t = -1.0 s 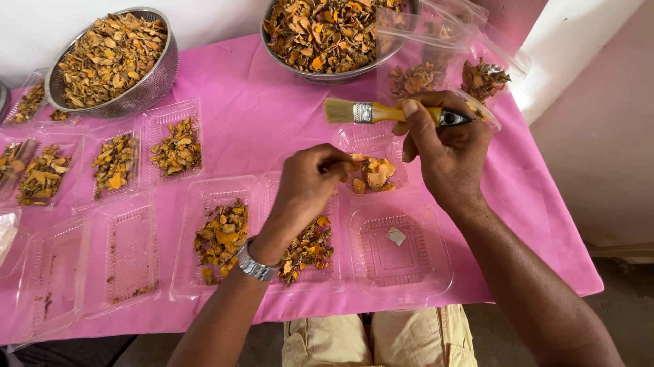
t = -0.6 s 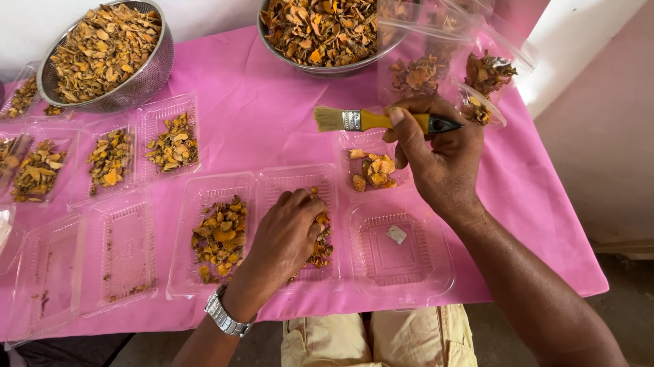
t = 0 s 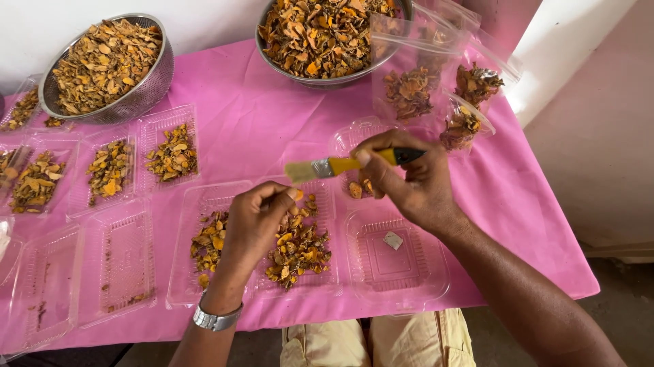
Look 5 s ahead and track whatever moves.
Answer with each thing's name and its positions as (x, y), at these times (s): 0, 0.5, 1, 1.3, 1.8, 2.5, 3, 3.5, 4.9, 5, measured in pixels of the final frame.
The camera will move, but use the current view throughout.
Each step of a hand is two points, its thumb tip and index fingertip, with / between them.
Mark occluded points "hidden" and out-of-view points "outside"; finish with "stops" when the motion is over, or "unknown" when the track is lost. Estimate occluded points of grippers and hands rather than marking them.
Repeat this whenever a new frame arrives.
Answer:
yellow-handled paintbrush: (353, 163) (354, 164) (387, 127) (380, 136) (337, 189) (396, 123) (383, 134) (378, 139) (340, 187) (337, 203)
dark dried turmeric piece: hidden hidden hidden hidden (291, 189) (337, 176) hidden hidden hidden hidden
left hand: (295, 201)/(298, 204) (292, 185)/(300, 187) (318, 201)/(323, 197) (298, 225)/(299, 224) (281, 196)/(285, 195) (334, 184)/(337, 183) (303, 261)/(316, 240) (294, 263)/(305, 247) (286, 222)/(289, 217) (286, 220)/(290, 215)
right hand: (360, 154)/(357, 156) (363, 149)/(361, 154) (402, 114)/(395, 118) (390, 124)/(382, 127) (341, 179)/(339, 183) (411, 104)/(400, 113) (394, 118)/(390, 133) (385, 121)/(382, 136) (341, 182)/(337, 184) (340, 188)/(336, 189)

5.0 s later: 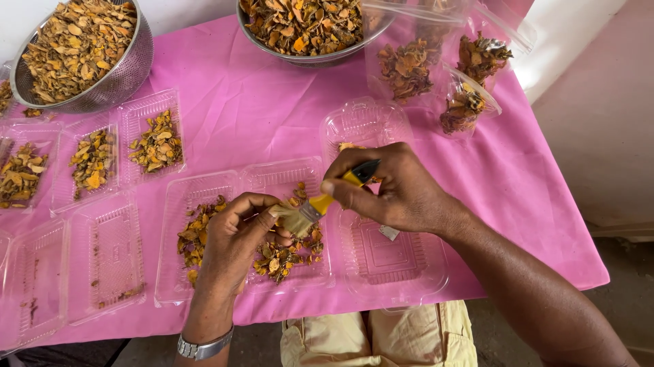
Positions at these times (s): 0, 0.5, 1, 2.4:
yellow-handled paintbrush: (327, 197) (382, 107) (379, 110) (318, 197)
small dried turmeric piece: (278, 211) (349, 161) hidden hidden
left hand: (277, 213)/(282, 207) (349, 164)/(351, 160) (265, 220)/(268, 210) (274, 210)/(278, 205)
right hand: (331, 181)/(326, 182) (393, 90)/(387, 96) (390, 92)/(385, 98) (319, 195)/(317, 192)

